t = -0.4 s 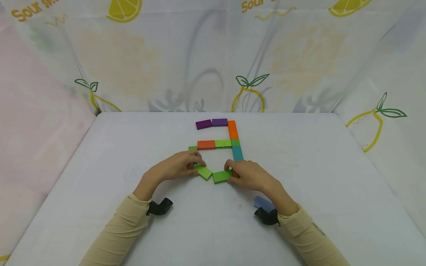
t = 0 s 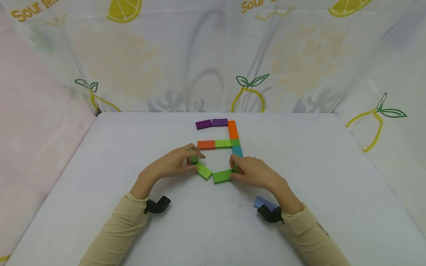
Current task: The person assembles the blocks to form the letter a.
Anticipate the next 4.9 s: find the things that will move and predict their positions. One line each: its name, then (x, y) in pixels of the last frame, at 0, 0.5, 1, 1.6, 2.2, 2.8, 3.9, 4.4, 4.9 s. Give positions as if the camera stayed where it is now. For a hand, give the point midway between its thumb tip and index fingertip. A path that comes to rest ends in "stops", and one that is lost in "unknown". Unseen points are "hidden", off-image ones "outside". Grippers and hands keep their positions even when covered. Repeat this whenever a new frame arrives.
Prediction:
light blue rectangular block: (265, 205) (265, 205) (265, 205) (265, 205) (265, 205) (265, 205) (264, 204) (262, 199) (261, 190)
left hand: (197, 165) (189, 155) (189, 157) (193, 155) (197, 169) (197, 169) (198, 170) (198, 171) (198, 167)
right hand: (228, 175) (240, 176) (240, 177) (240, 176) (247, 183) (253, 197) (259, 208) (258, 202) (257, 192)

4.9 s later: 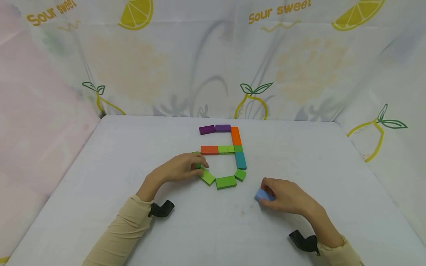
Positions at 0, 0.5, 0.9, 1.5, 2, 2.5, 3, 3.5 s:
light blue rectangular block: (265, 197) (264, 190) (259, 184) (256, 182) (254, 181) (253, 181) (253, 181) hidden
left hand: (201, 172) (192, 150) (192, 156) stops
right hand: (260, 199) (259, 193) (255, 186) (251, 184) (248, 184) stops

